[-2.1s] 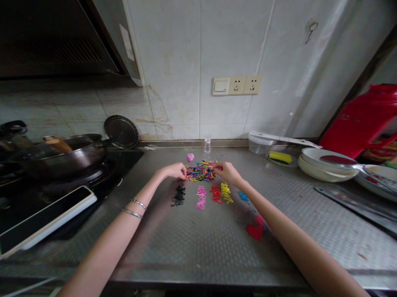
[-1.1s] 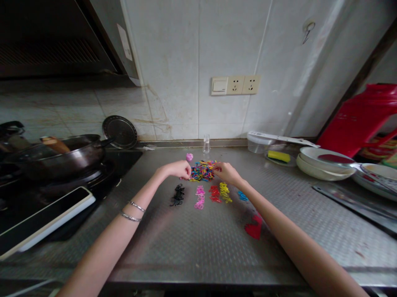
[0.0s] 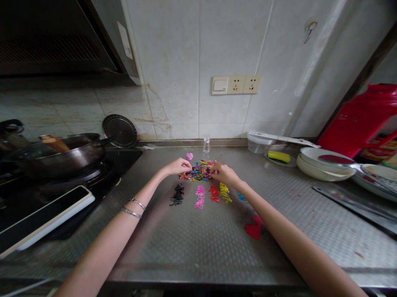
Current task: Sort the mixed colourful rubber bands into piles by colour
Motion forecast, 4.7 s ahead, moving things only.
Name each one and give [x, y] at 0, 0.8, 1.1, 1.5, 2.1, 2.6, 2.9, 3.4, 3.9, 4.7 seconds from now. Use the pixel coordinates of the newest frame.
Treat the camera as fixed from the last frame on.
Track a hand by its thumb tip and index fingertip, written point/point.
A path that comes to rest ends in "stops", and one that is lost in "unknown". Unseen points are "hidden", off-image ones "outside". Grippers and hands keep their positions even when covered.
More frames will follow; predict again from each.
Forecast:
yellow rubber band: [211, 175] [224, 181] hidden hidden hidden hidden hidden hidden hidden hidden
yellow rubber band: hidden hidden hidden [191, 178] [214, 179] hidden hidden hidden hidden hidden
blue rubber band: hidden hidden hidden hidden hidden hidden hidden hidden [220, 162] [235, 177]
left hand: [192, 170]/[192, 172] [189, 179]/[190, 180] [189, 181]/[190, 182] [190, 179]/[191, 180] [211, 180]/[212, 182] [222, 185]/[226, 181] [197, 169]/[198, 164] [179, 165]/[178, 162] stops
right hand: [212, 175]/[210, 175] [227, 180]/[226, 179] [227, 178]/[224, 177] [228, 177]/[224, 176] [230, 171]/[226, 171] [231, 168]/[227, 168] [230, 167]/[225, 166] [225, 164]/[219, 163] [223, 164]/[218, 164] [238, 176]/[230, 175]

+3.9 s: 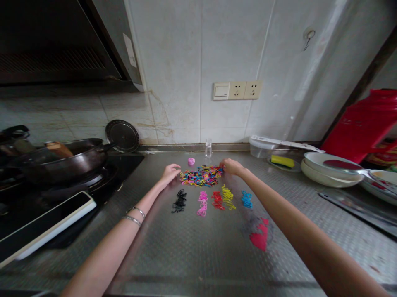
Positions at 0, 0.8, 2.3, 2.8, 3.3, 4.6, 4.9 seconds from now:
blue rubber band: [222, 167] [238, 182] hidden hidden hidden hidden hidden
yellow rubber band: hidden hidden [221, 173] [226, 184] hidden hidden hidden
left hand: [181, 171]/[181, 169] [181, 172]/[181, 169] [180, 172]/[182, 170] [187, 172]/[187, 172] [197, 187]/[201, 187] [195, 186]/[197, 189] [210, 183]/[211, 185]
right hand: [225, 169]/[220, 169] [242, 181]/[233, 180] [223, 174]/[221, 174] [231, 185]/[229, 186] [230, 179]/[227, 182] [223, 176]/[221, 176] [223, 176]/[220, 176]

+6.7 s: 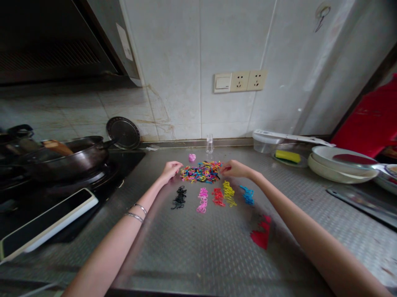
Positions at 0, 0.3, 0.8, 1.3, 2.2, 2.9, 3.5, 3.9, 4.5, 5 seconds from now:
red rubber band: [222, 171] [215, 179] [215, 181] hidden hidden hidden hidden hidden hidden hidden
red rubber band: hidden hidden hidden hidden hidden hidden [222, 167] [222, 166] [212, 184] hidden
left hand: [183, 165]/[183, 167] [183, 165]/[184, 167] [183, 166]/[184, 168] [183, 166]/[184, 168] [183, 166]/[184, 168] [182, 167]/[184, 168] [182, 167]/[183, 168] [182, 167]/[183, 169] [182, 168]/[184, 169] [189, 172]/[189, 173]
right hand: [225, 174]/[221, 176] [219, 179]/[211, 180] [218, 179]/[213, 178] [220, 176]/[214, 178] [222, 173]/[215, 174] [231, 181]/[224, 179] [224, 169]/[221, 168] [224, 166]/[223, 166] [216, 185]/[212, 186] [226, 178]/[223, 179]

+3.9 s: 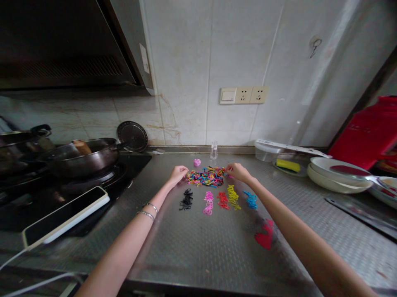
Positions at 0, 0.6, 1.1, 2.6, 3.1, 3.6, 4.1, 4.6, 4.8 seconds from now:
red rubber band: [226, 172] [217, 188] hidden hidden hidden hidden hidden hidden hidden
red rubber band: hidden hidden hidden [197, 182] [197, 181] [200, 180] [222, 193] hidden hidden
left hand: [188, 171]/[189, 172] [188, 171]/[190, 172] [196, 176]/[195, 177] [198, 184]/[196, 185] [200, 179]/[198, 181] [202, 179]/[202, 180] [221, 191]/[223, 193] [194, 172]/[194, 174] [186, 170]/[186, 172]
right hand: [228, 171]/[227, 172] [221, 189]/[217, 190] [231, 183]/[227, 183] [234, 183]/[231, 184] [235, 183]/[231, 183] [235, 181]/[231, 181] [235, 180]/[230, 179] [238, 178]/[235, 177] [237, 179]/[235, 176]

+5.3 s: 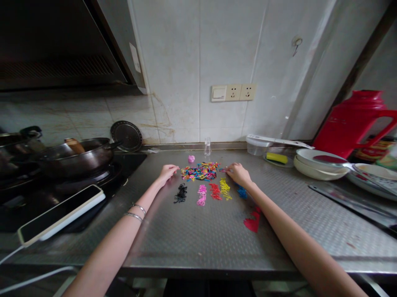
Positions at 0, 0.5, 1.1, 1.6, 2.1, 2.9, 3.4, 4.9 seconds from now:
blue rubber band: hidden hidden hidden [207, 176] [237, 183] hidden hidden hidden
left hand: [179, 167]/[179, 170] [181, 169]/[181, 172] [188, 181]/[189, 182] [206, 177]/[207, 179] [235, 180]/[236, 179] [177, 164]/[178, 166] [177, 164]/[179, 166] [190, 176]/[190, 177]
right hand: [227, 171]/[227, 172] [218, 171]/[217, 171] [216, 174]/[214, 175] [237, 165]/[234, 165] [240, 166]/[237, 166] [212, 180]/[209, 180] [215, 174]/[212, 175] [231, 176]/[228, 178]

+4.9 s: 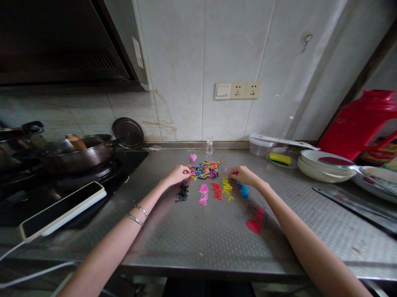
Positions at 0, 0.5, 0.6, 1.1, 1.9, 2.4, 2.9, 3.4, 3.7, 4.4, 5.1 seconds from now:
pink rubber band: hidden hidden hidden hidden [209, 177] [208, 186] hidden hidden hidden hidden hidden
yellow rubber band: hidden hidden hidden hidden hidden hidden hidden [198, 178] [222, 183] hidden hidden
left hand: [191, 175]/[191, 176] [190, 173]/[191, 174] [191, 173]/[191, 174] [198, 176]/[197, 176] [203, 179]/[203, 179] [199, 182]/[199, 182] [196, 181]/[194, 180] [198, 177]/[198, 178] [220, 183]/[221, 184] [189, 167]/[189, 168] [184, 169]/[184, 171]
right hand: [233, 176]/[230, 178] [233, 176]/[230, 178] [233, 176]/[230, 177] [229, 173]/[225, 173] [213, 178]/[212, 179] [210, 185]/[208, 186] [218, 177]/[214, 177] [228, 172]/[223, 171] [234, 171]/[230, 170] [231, 168]/[225, 164] [229, 168]/[223, 166]

